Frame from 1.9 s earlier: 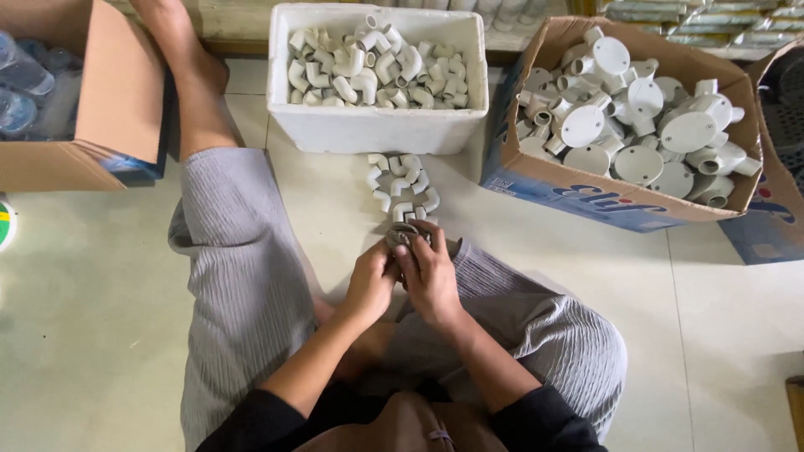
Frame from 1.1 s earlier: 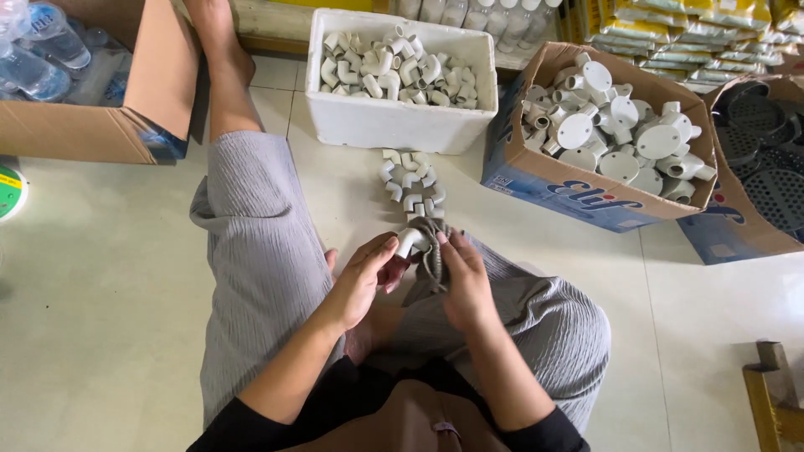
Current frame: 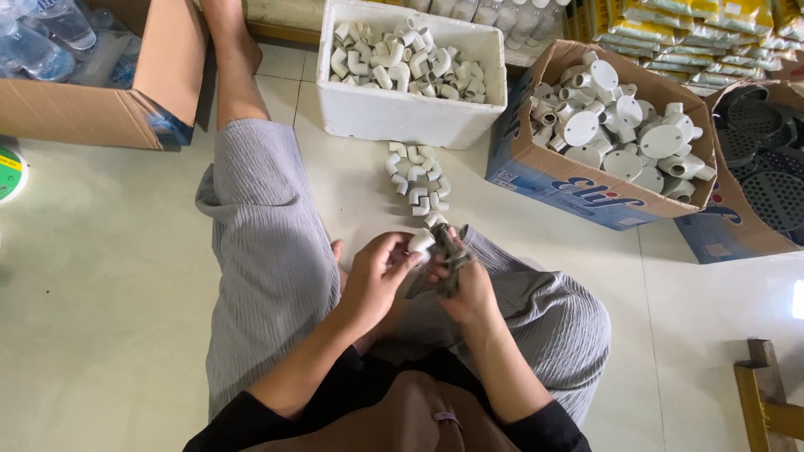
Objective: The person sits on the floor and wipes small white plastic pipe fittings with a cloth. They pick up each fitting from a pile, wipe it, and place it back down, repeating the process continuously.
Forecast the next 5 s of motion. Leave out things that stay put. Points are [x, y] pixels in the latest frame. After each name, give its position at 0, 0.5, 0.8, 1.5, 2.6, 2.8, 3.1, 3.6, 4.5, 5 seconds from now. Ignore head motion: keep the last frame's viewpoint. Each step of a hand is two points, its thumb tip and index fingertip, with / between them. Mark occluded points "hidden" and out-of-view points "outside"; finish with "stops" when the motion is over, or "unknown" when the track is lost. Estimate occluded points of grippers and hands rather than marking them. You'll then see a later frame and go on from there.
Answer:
grey-brown cloth: [450, 260] [433, 262] [433, 252] [431, 255] [465, 217] [464, 219] [446, 200] [450, 217] [487, 128] [410, 148]
white plastic elbow fitting: [421, 244] [423, 248] [409, 249] [444, 198] hidden hidden hidden hidden hidden hidden
left hand: [421, 258]/[414, 244] [428, 261]/[419, 242] [415, 250]/[408, 229] [440, 208]/[438, 203] [415, 210]/[409, 202] [417, 214]/[411, 206] [440, 218]/[433, 215] [440, 220]/[434, 212] [472, 91]/[455, 114] [405, 134]/[408, 151]
right hand: [454, 234]/[442, 245] [425, 248]/[419, 244] [421, 252]/[427, 239] [421, 229]/[413, 236] [479, 193]/[465, 202] [476, 202]/[464, 210] [444, 206]/[446, 203] [439, 219]/[448, 201] [468, 121]/[479, 126] [419, 160]/[412, 143]

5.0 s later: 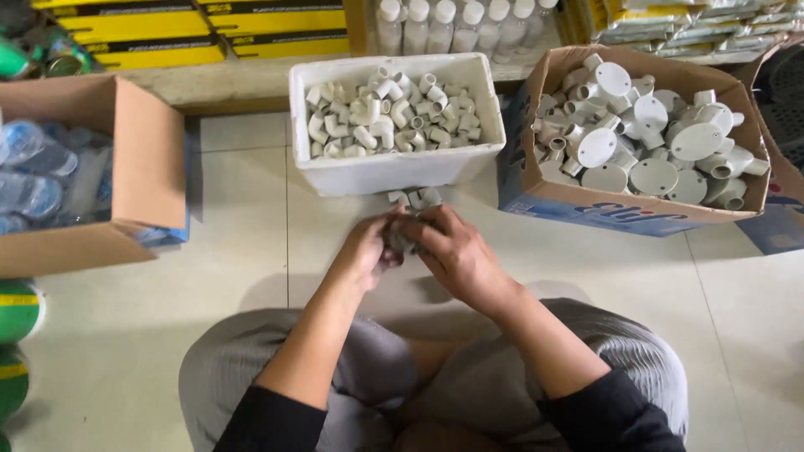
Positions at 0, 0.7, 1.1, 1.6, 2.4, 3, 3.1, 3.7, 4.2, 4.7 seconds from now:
grey-brown cloth: [404, 234] [433, 228] [451, 233] [442, 210] [444, 210] [544, 154] [544, 152] [538, 157] [433, 209] [439, 217]
white plastic elbow fitting: hidden [431, 257] [428, 218] [419, 212] [428, 243] [341, 83] stops
white plastic elbow fitting: [453, 286] [453, 286] [453, 286] [453, 286] [453, 286] [453, 286] [453, 285] [455, 284] [410, 210] [420, 214]
left hand: [399, 205]/[405, 224] [432, 243]/[439, 245] [429, 221]/[427, 196] [425, 219]/[419, 204] [429, 225]/[430, 221] [452, 192]/[445, 205] [473, 268]/[451, 262] [455, 294]/[446, 284] [420, 219]/[402, 204] [438, 220]/[418, 209]
right hand: [418, 243]/[405, 229] [427, 223]/[439, 222] [452, 186]/[430, 212] [433, 212]/[431, 201] [435, 210]/[445, 199] [542, 144]/[543, 152] [543, 143]/[543, 151] [530, 145]/[531, 147] [432, 196]/[424, 188] [436, 209]/[425, 207]

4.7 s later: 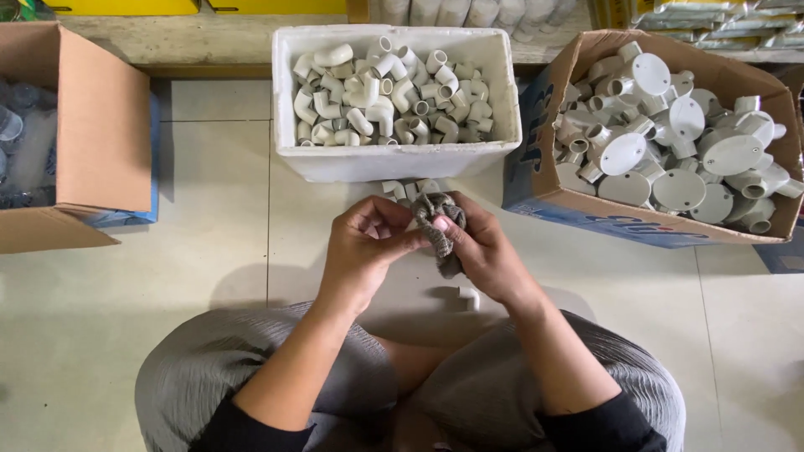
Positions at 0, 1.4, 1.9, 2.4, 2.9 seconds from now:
grey-brown cloth: [440, 227] [462, 233] [468, 219] [442, 230] [446, 227]
white plastic elbow fitting: [418, 226] [446, 228] [445, 227] [418, 245] [415, 221]
left hand: [439, 236]/[417, 221] [448, 243]/[442, 219] [452, 242]/[442, 218] [410, 211]/[430, 231] [418, 219]/[418, 219]
right hand: [437, 219]/[425, 213] [458, 199]/[444, 211] [459, 212]/[455, 198] [422, 237]/[422, 209] [432, 230]/[425, 196]

